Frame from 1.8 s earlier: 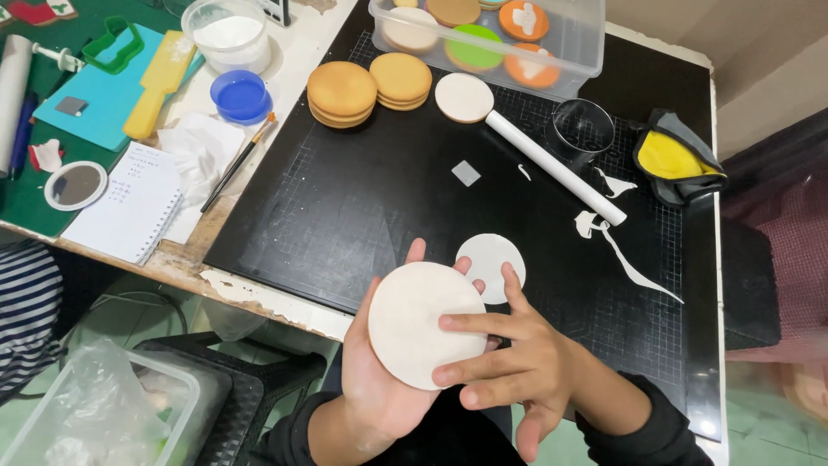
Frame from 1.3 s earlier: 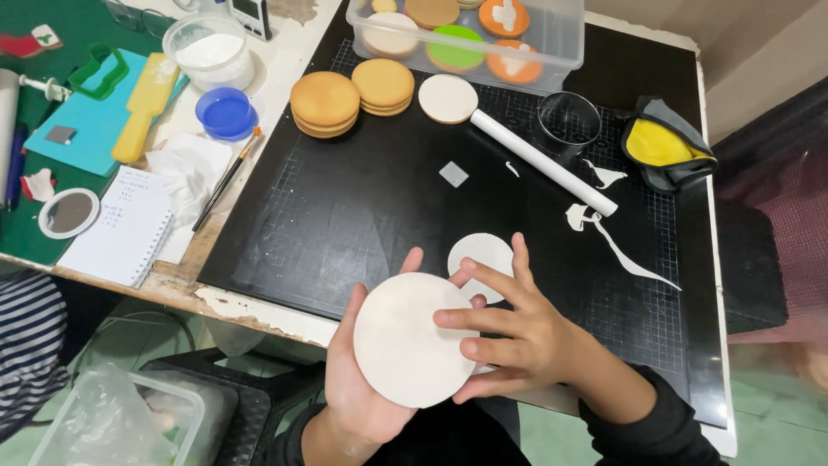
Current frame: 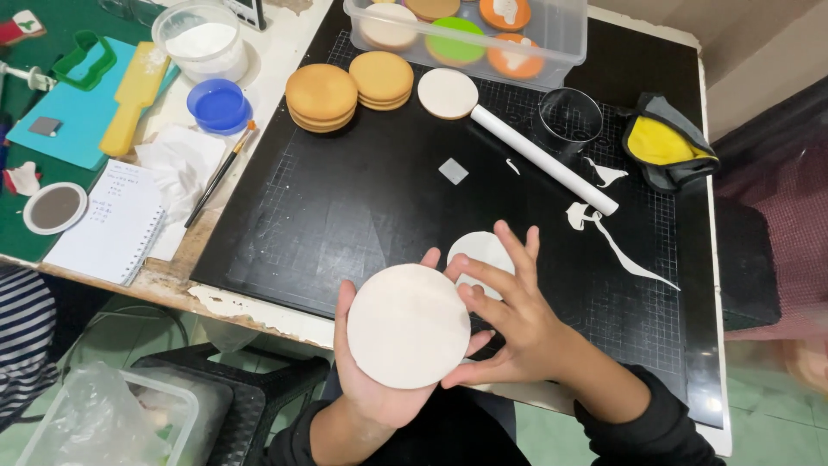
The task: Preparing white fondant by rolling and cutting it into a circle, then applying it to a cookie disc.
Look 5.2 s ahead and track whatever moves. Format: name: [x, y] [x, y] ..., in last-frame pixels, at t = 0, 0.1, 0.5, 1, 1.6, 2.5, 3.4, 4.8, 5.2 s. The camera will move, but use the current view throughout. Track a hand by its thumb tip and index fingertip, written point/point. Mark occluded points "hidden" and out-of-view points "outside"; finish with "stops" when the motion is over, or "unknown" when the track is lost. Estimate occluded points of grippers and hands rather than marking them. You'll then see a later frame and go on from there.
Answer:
large cookie covered in white fondant: [409, 326] [402, 332] [396, 323] [404, 316] [354, 322] [352, 316] [396, 329] [408, 323] [400, 343]
left hand: [344, 284]/[437, 254] [337, 284]/[435, 259] [319, 306]/[376, 247] [322, 302]/[398, 240] [280, 301]/[361, 248] [277, 298]/[342, 241] [298, 311]/[377, 241] [333, 302]/[381, 242] [323, 325]/[377, 257]
right hand: [442, 388]/[464, 291] [454, 375]/[476, 284] [426, 387]/[441, 343] [405, 400]/[444, 307] [447, 339]/[484, 250] [672, 186]/[672, 179] [671, 195]/[676, 159] [409, 421]/[388, 335] [401, 399]/[386, 308]

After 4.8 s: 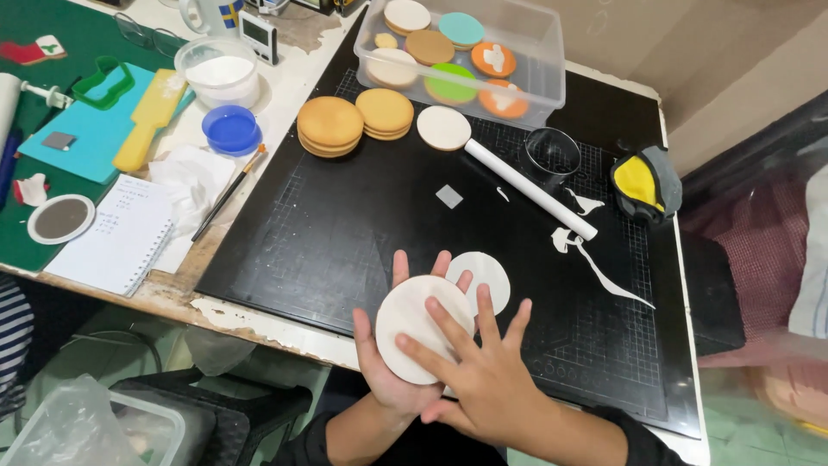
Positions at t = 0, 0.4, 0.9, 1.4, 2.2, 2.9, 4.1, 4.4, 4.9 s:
large cookie covered in white fondant: [424, 329] [417, 347] [416, 343] [417, 361] [428, 363] [426, 336] stops
left hand: [356, 308]/[400, 255] [347, 329]/[397, 268] [342, 323]/[395, 266] [343, 319]/[414, 273] [357, 326]/[425, 279] [364, 319]/[394, 264] [362, 305]/[401, 263] stops
right hand: [421, 425]/[401, 343] [417, 401]/[400, 318] [448, 389]/[438, 312] [512, 399]/[460, 335] [512, 382]/[451, 325] [436, 439]/[419, 329] [485, 428]/[417, 365] [459, 445]/[412, 368] [476, 442]/[410, 377]

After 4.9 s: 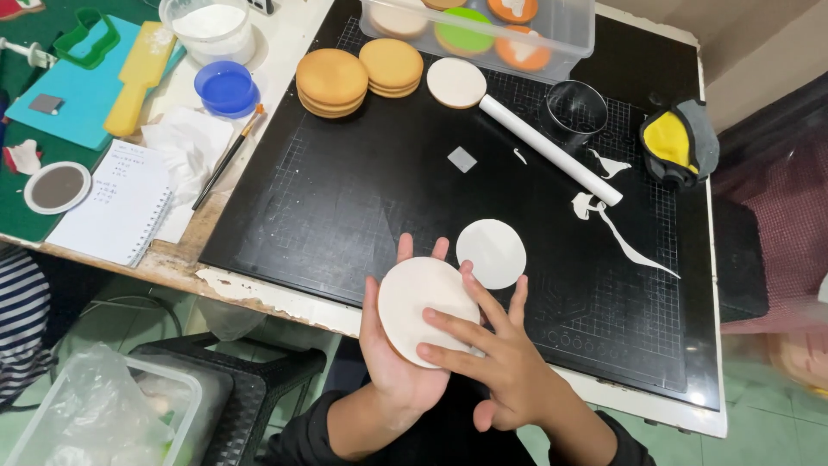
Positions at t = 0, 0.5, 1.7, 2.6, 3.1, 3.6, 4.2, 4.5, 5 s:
large cookie covered in white fondant: [428, 312] [426, 311] [422, 322] [426, 337] [401, 309] [406, 303] [410, 309] [413, 319] [436, 335]
left hand: [369, 280]/[407, 236] [367, 279]/[405, 236] [348, 291]/[399, 238] [379, 276]/[449, 254] [352, 284]/[398, 233] [355, 268]/[417, 233] [354, 273]/[422, 237] [352, 285]/[427, 247] [381, 298]/[460, 264]
right hand: [487, 426]/[417, 354] [482, 429]/[418, 354] [424, 396]/[476, 319] [507, 310]/[546, 230] [657, 187]/[655, 192] [686, 170]/[695, 152] [667, 185]/[664, 183] [676, 169]/[675, 186] [508, 396]/[447, 349]

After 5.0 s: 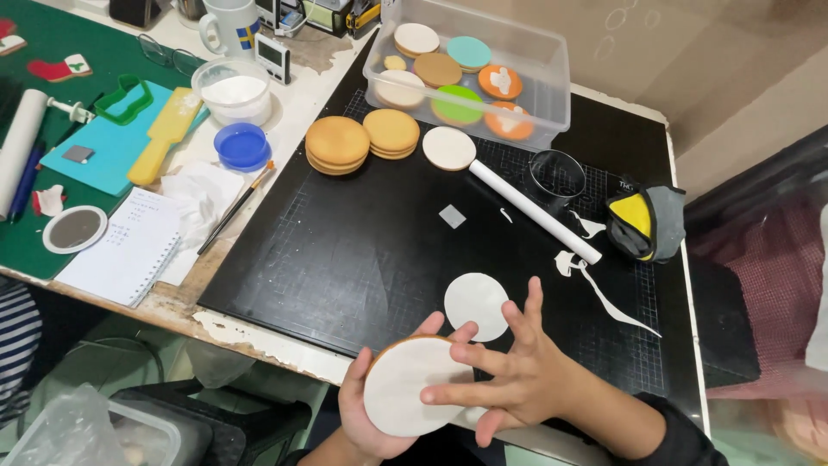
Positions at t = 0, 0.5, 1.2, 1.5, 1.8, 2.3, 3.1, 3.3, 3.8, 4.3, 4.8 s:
large cookie covered in white fondant: [418, 386] [445, 381] [454, 382] [449, 379] [449, 380] [453, 382] [451, 382] [447, 382] [418, 360] [423, 368] [420, 351]
left hand: [367, 347]/[442, 317] [404, 334]/[472, 322] [434, 330]/[486, 322] [426, 326]/[483, 325] [430, 327]/[482, 318] [431, 330]/[487, 329] [429, 328]/[485, 334] [423, 329]/[477, 325] [367, 317]/[431, 289] [367, 328]/[435, 294] [356, 326]/[402, 282]
right hand: [485, 449]/[427, 399] [499, 432]/[439, 369] [493, 389]/[439, 327] [485, 383]/[436, 319] [493, 385]/[434, 332] [540, 328]/[452, 326] [504, 360]/[440, 334] [513, 367]/[437, 345] [514, 365]/[446, 308] [484, 403]/[428, 343] [436, 419]/[431, 326]

